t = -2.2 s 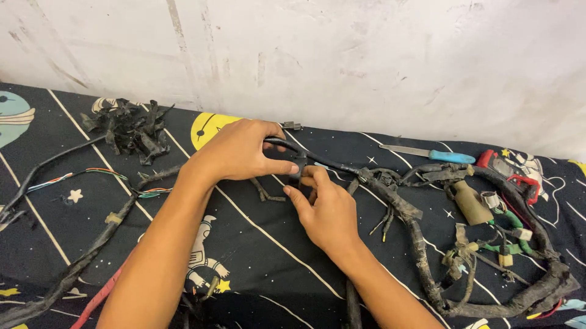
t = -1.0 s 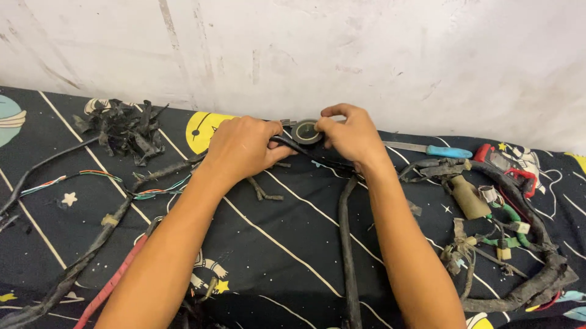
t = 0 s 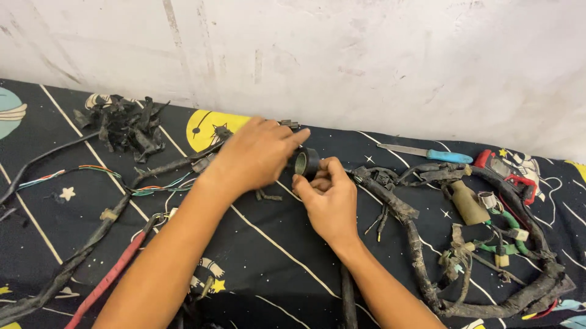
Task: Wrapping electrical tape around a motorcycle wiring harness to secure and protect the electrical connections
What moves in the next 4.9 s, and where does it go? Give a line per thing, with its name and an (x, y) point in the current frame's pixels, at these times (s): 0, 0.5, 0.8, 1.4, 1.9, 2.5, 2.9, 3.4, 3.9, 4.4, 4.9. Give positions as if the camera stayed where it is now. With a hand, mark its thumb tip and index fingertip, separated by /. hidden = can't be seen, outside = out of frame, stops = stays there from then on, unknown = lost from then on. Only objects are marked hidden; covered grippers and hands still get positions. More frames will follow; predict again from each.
black electrical tape roll: (307, 163) (298, 171) (298, 166) (311, 131) (314, 134) (302, 172) (298, 172) (304, 145) (306, 141) (316, 140) (309, 170)
motorcycle wiring harness: (322, 162) (325, 161) (327, 162) (320, 161) (316, 160) (319, 165) (322, 165) (314, 163) (320, 166) (317, 165) (308, 154)
left hand: (291, 152)/(302, 141) (296, 161)/(292, 144) (292, 178)/(292, 143) (290, 158)/(293, 143) (290, 161)/(289, 126) (287, 159)/(288, 149) (294, 178)/(290, 148) (288, 163)/(294, 145) (285, 156)/(287, 149) (290, 152)/(290, 144) (292, 154)/(292, 145)
right hand: (301, 179)/(314, 172) (292, 191)/(299, 188) (294, 190)/(300, 184) (289, 130)/(295, 128) (318, 139)/(328, 114) (288, 183)/(305, 187) (285, 187)/(297, 196) (325, 148)/(320, 140) (293, 122)/(290, 130) (315, 143)/(313, 122) (300, 178)/(310, 161)

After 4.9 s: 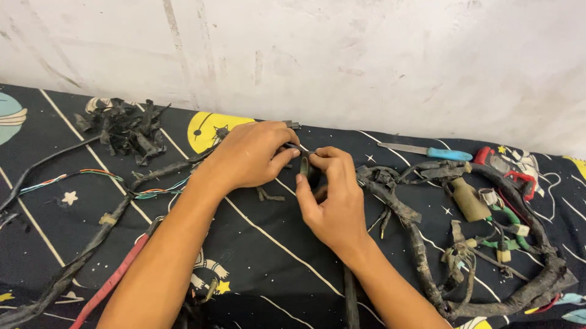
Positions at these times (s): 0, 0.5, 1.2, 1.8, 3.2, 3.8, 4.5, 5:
black electrical tape roll: (310, 170) (300, 170) (293, 160) (289, 149) (314, 138) (321, 140) (313, 172) (303, 173)
motorcycle wiring harness: (309, 154) (316, 152) (313, 152) (312, 153) (328, 164) (327, 166) (331, 168) (335, 169)
left hand: (294, 154)/(293, 146) (295, 146)/(295, 135) (307, 164)/(297, 137) (299, 169)/(292, 137) (307, 159)/(311, 143) (302, 163)/(297, 135) (296, 155)/(301, 149) (308, 190)/(302, 153)
right hand: (301, 178)/(311, 161) (290, 185)/(300, 168) (316, 162)/(310, 150) (320, 162)/(314, 154) (334, 132)/(313, 120) (324, 151)/(324, 124) (306, 197)/(309, 151) (318, 191)/(316, 140)

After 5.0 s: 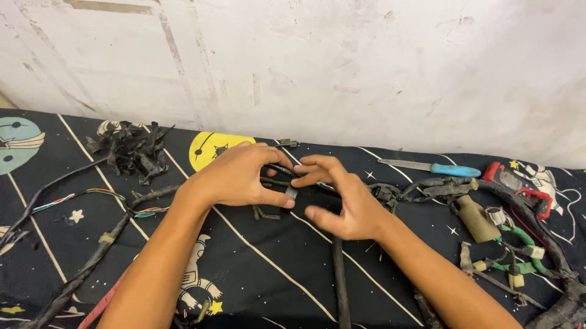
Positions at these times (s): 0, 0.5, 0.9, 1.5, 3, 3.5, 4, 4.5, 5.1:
black electrical tape roll: (291, 193) (289, 176) (303, 168) (308, 162) (291, 190) (290, 172) (306, 160) (312, 162) (311, 189)
motorcycle wiring harness: (323, 189) (313, 185) (316, 189) (317, 191) (321, 188) (316, 182) (313, 184) (308, 185) (303, 175)
left hand: (295, 211)/(292, 172) (283, 198)/(285, 168) (285, 184)/(285, 168) (300, 195)/(288, 174) (289, 210)/(289, 169) (284, 190)/(290, 162) (286, 175)/(290, 157) (284, 182)/(289, 169) (295, 171)/(285, 178)
right hand: (304, 212)/(302, 160) (314, 160)/(302, 148) (312, 163)/(302, 149) (309, 177)/(313, 145) (304, 193)/(308, 156) (319, 161)/(311, 140) (310, 169)/(314, 136) (310, 181)/(320, 138) (315, 179)/(328, 171)

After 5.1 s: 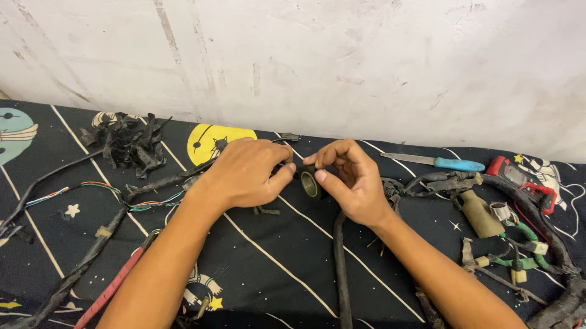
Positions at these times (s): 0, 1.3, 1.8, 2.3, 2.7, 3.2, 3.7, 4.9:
black electrical tape roll: (312, 184) (303, 160) (307, 157) (316, 156) (316, 158) (302, 195) (290, 180) (316, 159)
motorcycle wiring harness: (304, 170) (317, 179) (316, 181) (311, 178) (311, 179) (321, 184) (323, 180) (319, 186)
left hand: (296, 165)/(285, 172) (286, 182)/(292, 154) (292, 179)/(293, 153) (296, 174)/(294, 163) (295, 180)/(293, 162) (313, 186)/(293, 171) (289, 202)/(293, 161) (285, 172)/(294, 163)
right hand: (317, 174)/(329, 166) (317, 156)/(312, 139) (310, 165)/(320, 128) (313, 174)/(326, 129) (313, 170)/(326, 125) (331, 176)/(322, 153) (332, 156)/(328, 141) (319, 166)/(311, 139)

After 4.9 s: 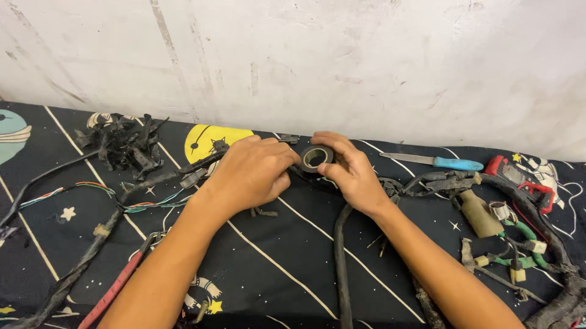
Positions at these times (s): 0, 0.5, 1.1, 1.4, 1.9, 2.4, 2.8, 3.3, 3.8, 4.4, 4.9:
black electrical tape roll: (317, 159) (319, 176) (298, 193) (290, 180) (306, 159) (315, 156) (321, 163) (318, 189) (304, 195) (302, 169) (310, 153)
motorcycle wiring harness: (320, 186) (335, 192) (323, 187) (324, 182) (321, 183) (320, 184) (322, 187) (334, 189) (329, 186) stops
left hand: (285, 173)/(294, 163) (291, 176)/(298, 164) (311, 215)/(295, 171) (289, 204)/(294, 163) (287, 171)/(292, 157) (286, 172)/(290, 155) (290, 176)/(298, 162) (310, 180)/(296, 171) (305, 219)/(297, 167) (290, 187)/(294, 156) (303, 168)/(300, 167)
right hand: (319, 167)/(312, 139) (331, 158)/(326, 153) (328, 161)/(330, 180) (320, 157)/(315, 150) (317, 150)/(316, 134) (319, 154)/(318, 134) (324, 167)/(324, 137) (333, 177)/(322, 147) (336, 169)/(322, 157) (332, 148)/(321, 140) (318, 161)/(316, 131)

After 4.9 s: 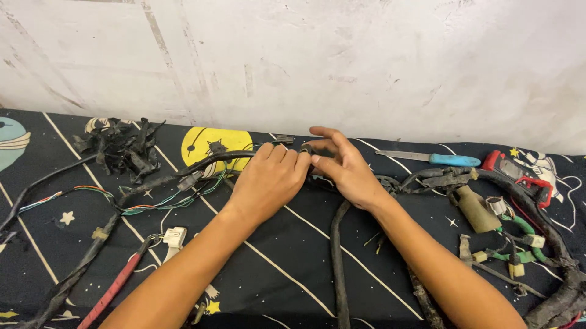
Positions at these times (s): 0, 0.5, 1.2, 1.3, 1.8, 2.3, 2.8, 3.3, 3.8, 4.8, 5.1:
black electrical tape roll: (306, 152) (298, 167) (304, 160) (307, 159) (306, 178) (298, 193) (292, 189) (297, 168) (304, 161) (316, 157) (317, 168)
motorcycle wiring harness: (321, 182) (323, 186) (323, 191) (322, 191) (325, 195) (322, 191) (322, 183) (320, 185) (322, 189) (323, 192) (328, 198)
left hand: (299, 166)/(296, 165) (294, 176)/(288, 166) (280, 177)/(289, 155) (284, 183)/(291, 160) (285, 160)/(288, 159) (299, 214)/(298, 164) (283, 211)/(299, 156) (277, 186)/(297, 153) (286, 180)/(297, 154) (291, 172)/(283, 177) (294, 164)/(279, 182)
right hand: (314, 159)/(312, 130) (320, 139)/(311, 125) (309, 149)/(301, 152) (309, 151)/(302, 148) (322, 166)/(314, 160) (324, 161)/(309, 164) (325, 141)/(302, 151) (320, 143)/(303, 147) (304, 162)/(295, 152) (322, 169)/(322, 121) (316, 192)/(317, 128)

